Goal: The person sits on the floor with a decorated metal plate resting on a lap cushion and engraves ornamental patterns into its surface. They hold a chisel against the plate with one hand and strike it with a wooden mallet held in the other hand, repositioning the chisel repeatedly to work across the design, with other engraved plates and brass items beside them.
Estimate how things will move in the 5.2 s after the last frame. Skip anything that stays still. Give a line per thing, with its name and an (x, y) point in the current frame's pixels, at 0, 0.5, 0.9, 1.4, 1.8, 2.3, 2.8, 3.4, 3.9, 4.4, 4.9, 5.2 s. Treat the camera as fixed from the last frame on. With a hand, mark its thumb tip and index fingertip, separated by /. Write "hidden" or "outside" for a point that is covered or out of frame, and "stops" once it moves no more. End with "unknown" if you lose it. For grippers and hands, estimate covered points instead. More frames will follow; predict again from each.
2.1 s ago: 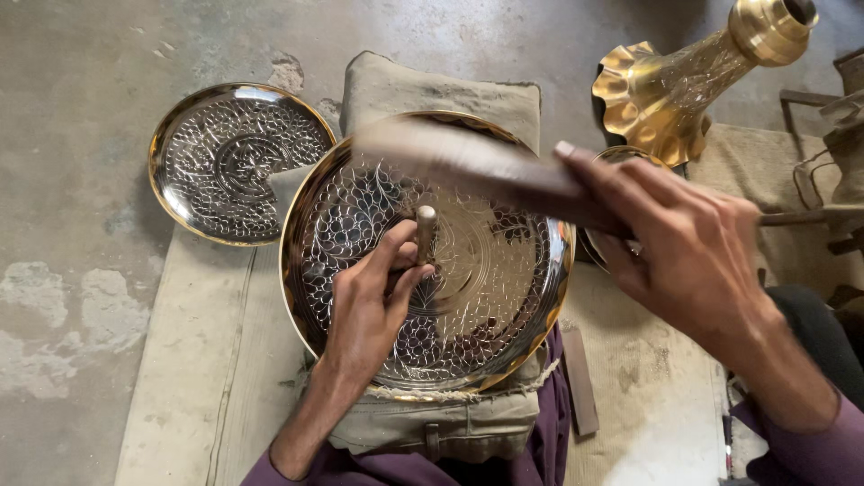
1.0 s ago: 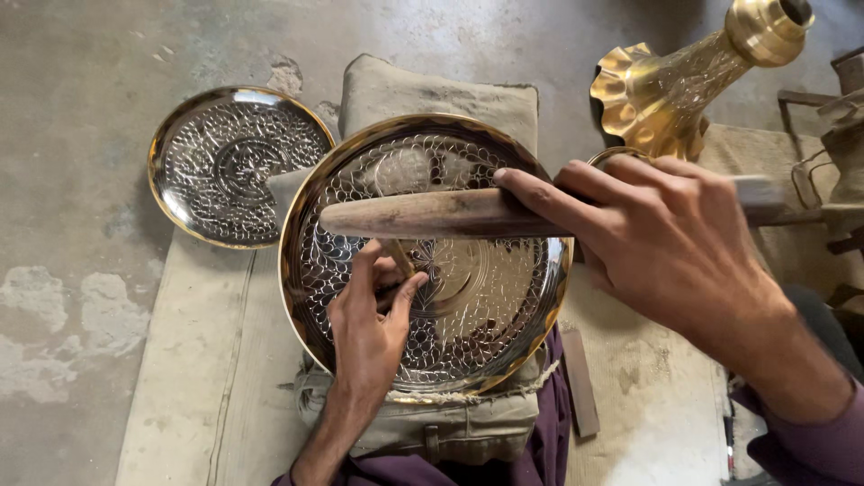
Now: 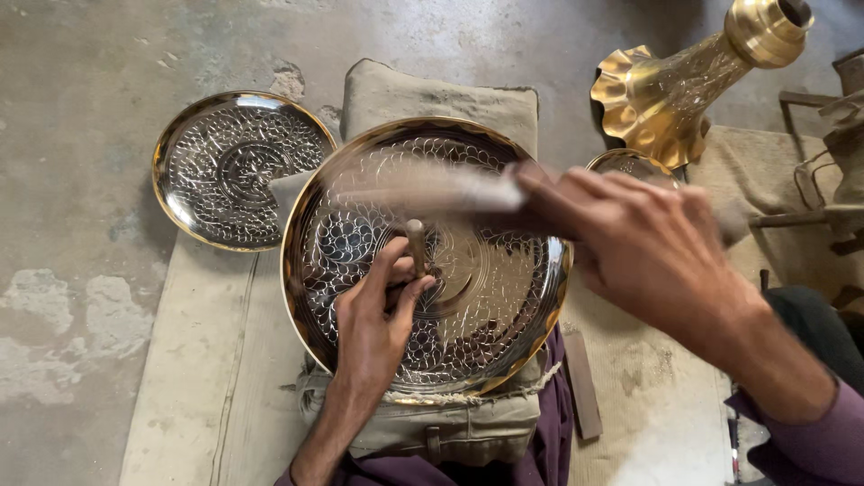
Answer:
long wooden mallet stick: (533, 203) (534, 220) (533, 215) (584, 200) (558, 218) (518, 228) (540, 238) (608, 244) (633, 253) (617, 236) (616, 228) (528, 255)
small metal chisel: (417, 250) (426, 261) (413, 257) (458, 244) (463, 246) (462, 252) (470, 254) (476, 258) (488, 278) (474, 262) stops
left hand: (423, 281)/(412, 240) (421, 283)/(417, 244) (416, 277)/(419, 249) (449, 273)/(458, 227) (445, 278)/(457, 230) (443, 277)/(457, 232) (449, 281)/(471, 234) (448, 286)/(479, 240) (453, 295)/(492, 261) (444, 294)/(473, 248) stops
right hand: (574, 217)/(522, 180) (574, 224)/(531, 193) (590, 258)/(578, 190) (588, 305)/(631, 246) (579, 300)/(602, 263) (591, 294)/(598, 260) (593, 310)/(608, 281) (587, 306)/(618, 287) (582, 329)/(609, 307) (575, 318)/(604, 294) (573, 318)/(594, 292) (566, 323)/(581, 300)

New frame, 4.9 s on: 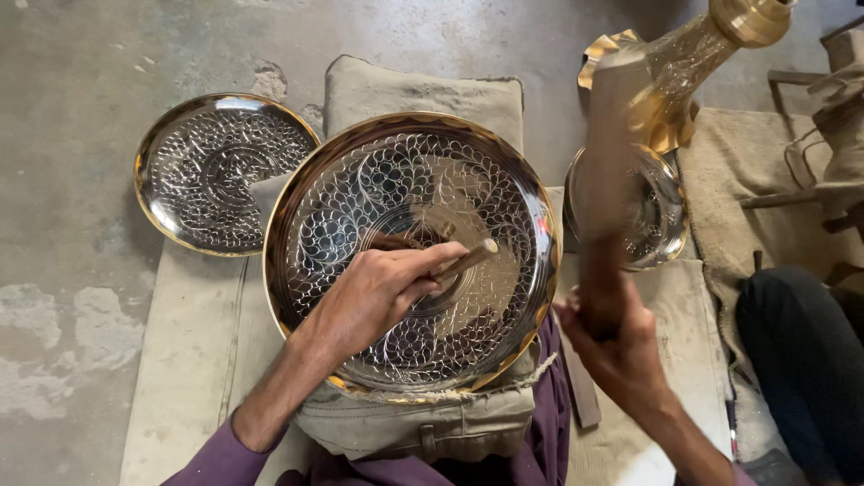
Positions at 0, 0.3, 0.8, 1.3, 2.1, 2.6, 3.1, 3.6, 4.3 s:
long wooden mallet stick: (606, 216) (520, 247) (515, 243) (594, 181) (509, 184) (490, 173) (538, 169) (545, 190) (536, 219)
small metal chisel: (466, 261) (462, 261) (454, 262) (434, 231) (430, 232) (425, 233) (427, 236) (444, 238) (455, 241)
left hand: (435, 292)/(464, 248) (432, 291)/(460, 247) (426, 287)/(443, 249) (425, 262)/(427, 215) (420, 261)/(426, 225) (423, 268)/(418, 224) (419, 268)/(419, 226) (429, 270)/(437, 225) (432, 273)/(451, 227)
right hand: (567, 309)/(587, 282) (560, 314)/(574, 290) (562, 309)/(574, 282) (574, 280)/(606, 246) (568, 217)/(552, 162) (563, 208)/(550, 151) (562, 233)/(575, 171) (581, 247)/(589, 194) (587, 266)/(590, 222)

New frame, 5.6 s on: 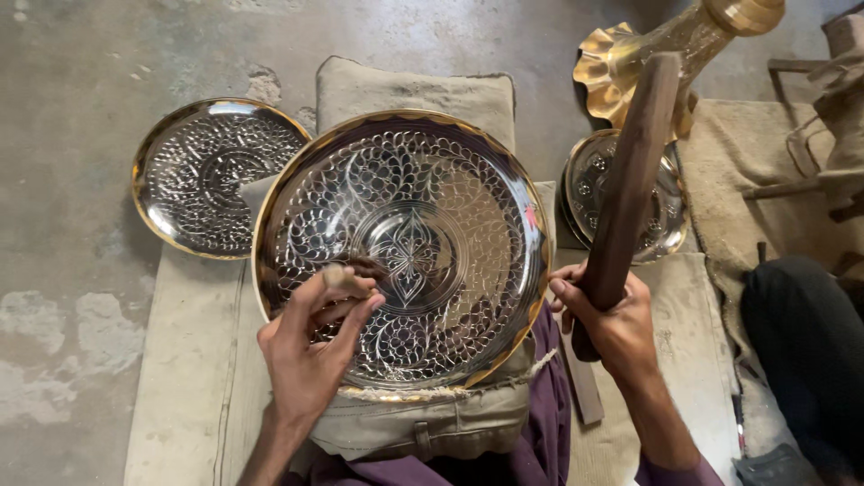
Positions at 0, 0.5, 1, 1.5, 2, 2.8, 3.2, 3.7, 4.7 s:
long wooden mallet stick: (625, 209) (562, 272) (606, 235) (558, 218) (542, 219) (568, 209) (560, 190) (568, 224) (563, 204)
small metal chisel: (346, 282) (322, 200) (423, 244) (421, 253) (418, 254) (421, 252) (425, 257) (430, 252) (431, 252)
left hand: (371, 297)/(345, 263) (344, 217)/(319, 184) (430, 271)/(423, 231) (432, 277)/(420, 232) (435, 281)/(418, 234) (431, 281)/(418, 239) stops
right hand: (560, 287)/(571, 280) (523, 355)/(535, 340) (579, 323)/(597, 280) (594, 271)/(594, 195) (591, 244)/(568, 191) (601, 220)/(562, 175) (634, 230)/(597, 154) (602, 244)/(557, 185) (623, 232)/(590, 172)

